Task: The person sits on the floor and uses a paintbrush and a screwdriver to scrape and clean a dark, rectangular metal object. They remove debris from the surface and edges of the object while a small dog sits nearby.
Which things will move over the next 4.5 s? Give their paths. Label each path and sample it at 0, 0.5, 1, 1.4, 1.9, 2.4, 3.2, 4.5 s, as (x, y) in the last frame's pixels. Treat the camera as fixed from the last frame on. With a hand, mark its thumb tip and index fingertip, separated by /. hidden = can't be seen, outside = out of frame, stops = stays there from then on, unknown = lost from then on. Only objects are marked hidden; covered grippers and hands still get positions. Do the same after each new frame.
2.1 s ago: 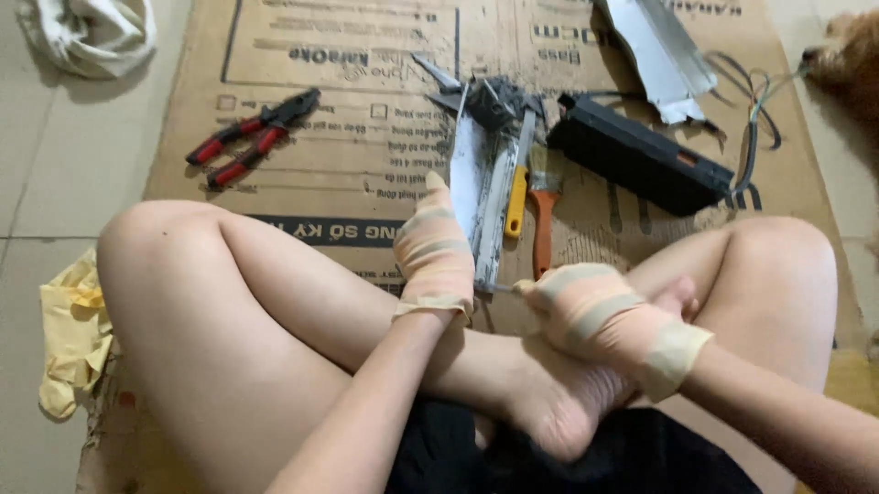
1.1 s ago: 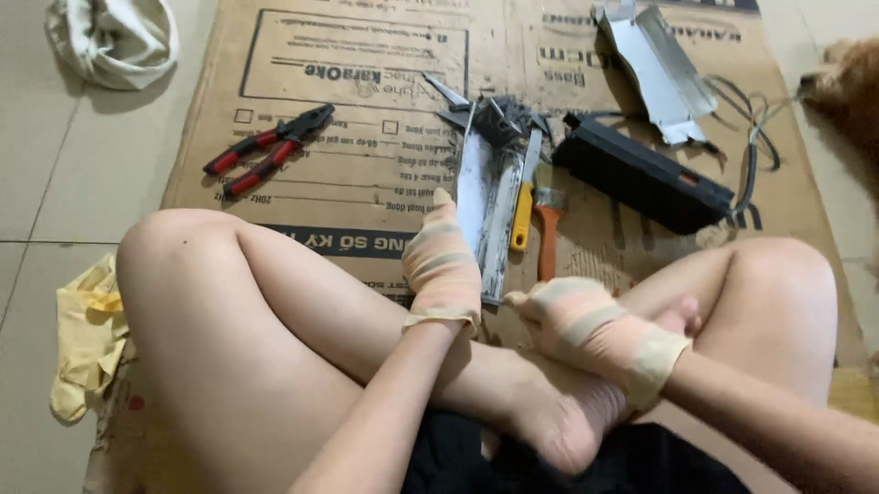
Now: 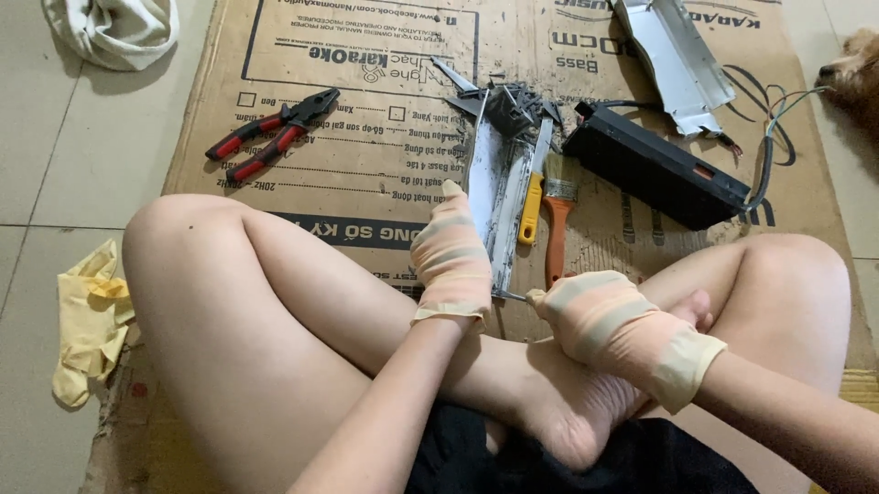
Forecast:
open rectangular metal casing: (497, 189) (500, 180) (486, 190) (495, 202) (510, 214) (551, 93) outside outside
screwdriver with amber handle: (530, 299) (525, 292) (549, 286) (561, 284) (594, 266) (541, 198) (583, 175) (631, 165)
left hand: (445, 202)/(456, 223) (450, 193)/(460, 221) (454, 202)/(450, 222) (471, 214)/(446, 220) (484, 225)/(468, 229) (488, 145)/(493, 158) (514, 56)/(502, 23) (577, 54)/(538, 86)
right hand: (552, 313)/(554, 319) (541, 310)/(542, 318) (562, 297)/(543, 278) (555, 305)/(548, 281) (585, 274)/(581, 260) (538, 215)/(538, 183) (577, 200)/(571, 175) (630, 170)/(626, 155)

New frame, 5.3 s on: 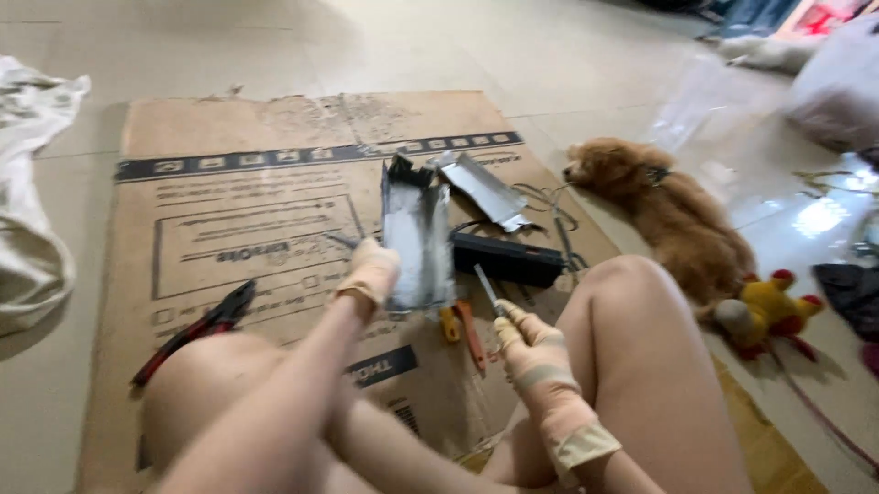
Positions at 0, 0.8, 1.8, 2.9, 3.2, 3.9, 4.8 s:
open rectangular metal casing: (416, 237) (403, 307) (397, 320) (401, 318) (400, 318) (393, 323) (395, 302)
screwdriver with amber handle: (497, 306) (477, 328) (387, 283) (395, 297) (391, 294) (371, 276) (456, 327)
left hand: (384, 258)/(381, 259) (381, 302)/(376, 323) (365, 331)/(355, 345) (397, 349)/(355, 333) (400, 350)/(353, 332) (389, 349)/(359, 356) (402, 329)/(366, 332)
right hand: (501, 329)/(496, 309) (476, 333)/(475, 309) (389, 285)/(387, 285) (404, 298)/(402, 299) (399, 295)/(396, 296) (370, 278)/(370, 275) (453, 326)/(451, 332)

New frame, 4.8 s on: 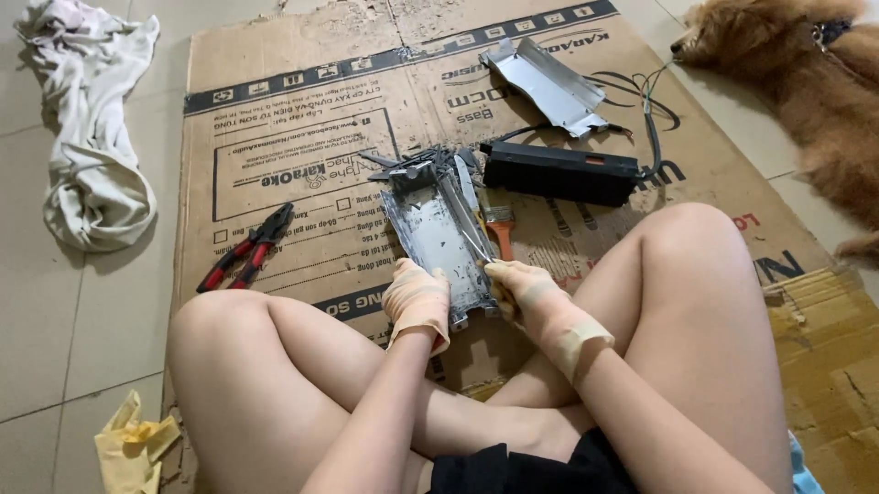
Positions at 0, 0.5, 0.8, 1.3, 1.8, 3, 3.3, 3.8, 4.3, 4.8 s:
open rectangular metal casing: (437, 236) (440, 230) (455, 227) (455, 250) (444, 245) (425, 202) (422, 199) (421, 205) (449, 219) (451, 225)
screwdriver with amber handle: (492, 265) (487, 264) (487, 263) (501, 256) (502, 257) (550, 230) (534, 233) (487, 260) (483, 294) (483, 296)
left hand: (442, 265)/(407, 268) (442, 255)/(407, 266) (423, 220)/(395, 215) (460, 229)/(473, 189) (446, 207)/(447, 183) (381, 188)/(372, 182) (378, 204)/(361, 209) (384, 217)/(373, 230) (412, 230)/(400, 247) (436, 205)/(401, 236)
right hand: (487, 263)/(487, 270) (484, 269)/(485, 279) (490, 270)/(484, 277) (502, 259)/(498, 263) (501, 260)/(497, 267) (554, 231)/(547, 231) (537, 231)/(529, 242) (486, 262)/(484, 267) (480, 297)/(475, 299) (485, 299)/(479, 301)

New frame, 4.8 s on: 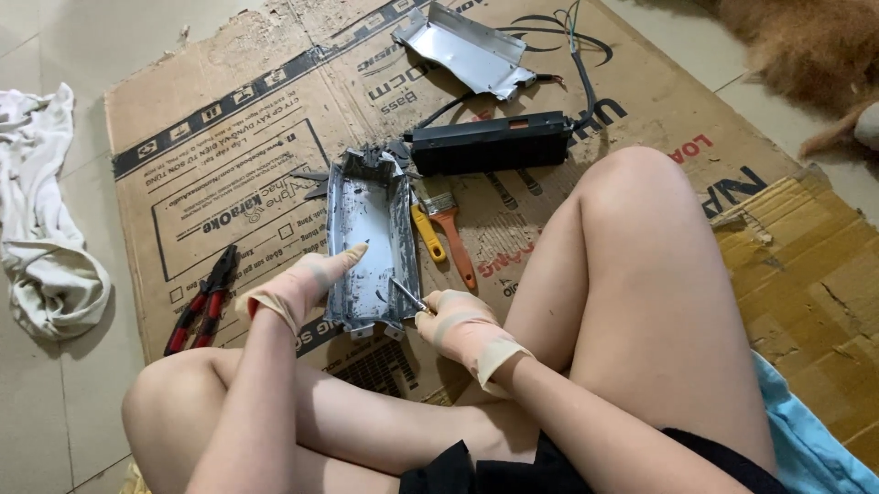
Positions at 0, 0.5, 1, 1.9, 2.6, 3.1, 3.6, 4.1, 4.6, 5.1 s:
open rectangular metal casing: (371, 244) (344, 246) (330, 269) (327, 268) (312, 268) (307, 280) (310, 278) (300, 279) (289, 276) (326, 269)
screwdriver with amber handle: (423, 309) (408, 302) (315, 363) (261, 392) (283, 370) (301, 343) (301, 344) (293, 341) (263, 352) (338, 254)
left hand: (345, 230)/(327, 266) (339, 277)/(323, 282) (321, 303)/(313, 285) (321, 293)/(316, 298) (320, 294)/(307, 292) (285, 294)/(287, 297) (314, 300)/(288, 295) (289, 297)/(287, 299) (281, 285)/(287, 288) (310, 288)/(307, 284)
right hand: (423, 314)/(423, 313) (414, 304)/(418, 294) (387, 345)/(387, 311) (382, 334)/(389, 322) (384, 314)/(389, 311) (395, 301)/(393, 295) (391, 300)/(391, 292) (392, 299)/(389, 295) (368, 296)/(366, 291) (409, 227)/(418, 206)

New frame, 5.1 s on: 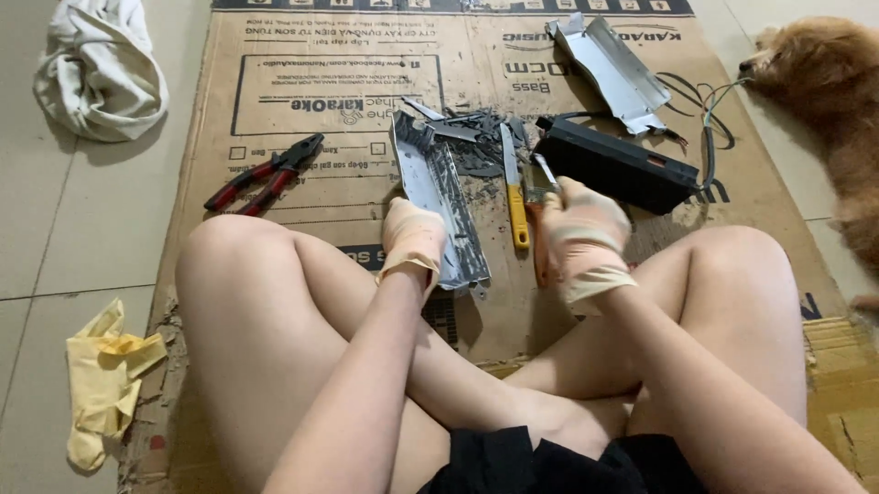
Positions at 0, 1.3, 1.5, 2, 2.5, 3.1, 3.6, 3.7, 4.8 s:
open rectangular metal casing: (439, 203) (431, 208) (435, 206) (427, 183) (441, 164) (465, 175) (456, 179) (458, 182) (461, 175)
screwdriver with amber handle: (558, 188) (582, 217) stops
yellow-handled knife: (514, 185) (519, 214) (506, 250) (536, 223) (514, 236) (511, 235) (511, 233) (514, 239) (502, 227)
left hand: (421, 212)/(407, 208) (362, 177)/(374, 196) (402, 199)/(382, 213) (400, 165)/(385, 167) (400, 143)/(388, 143) (419, 149)/(410, 150) (408, 221)/(390, 241) (406, 203)/(387, 227) (408, 196)/(394, 190)
right hand: (544, 200)/(550, 186) (509, 239)/(520, 227) (506, 275)/(502, 258) (528, 235)/(533, 231) (503, 243)/(503, 239) (501, 246)/(499, 241) (510, 240)/(509, 249) (511, 242)/(510, 252) (510, 231)/(513, 238)

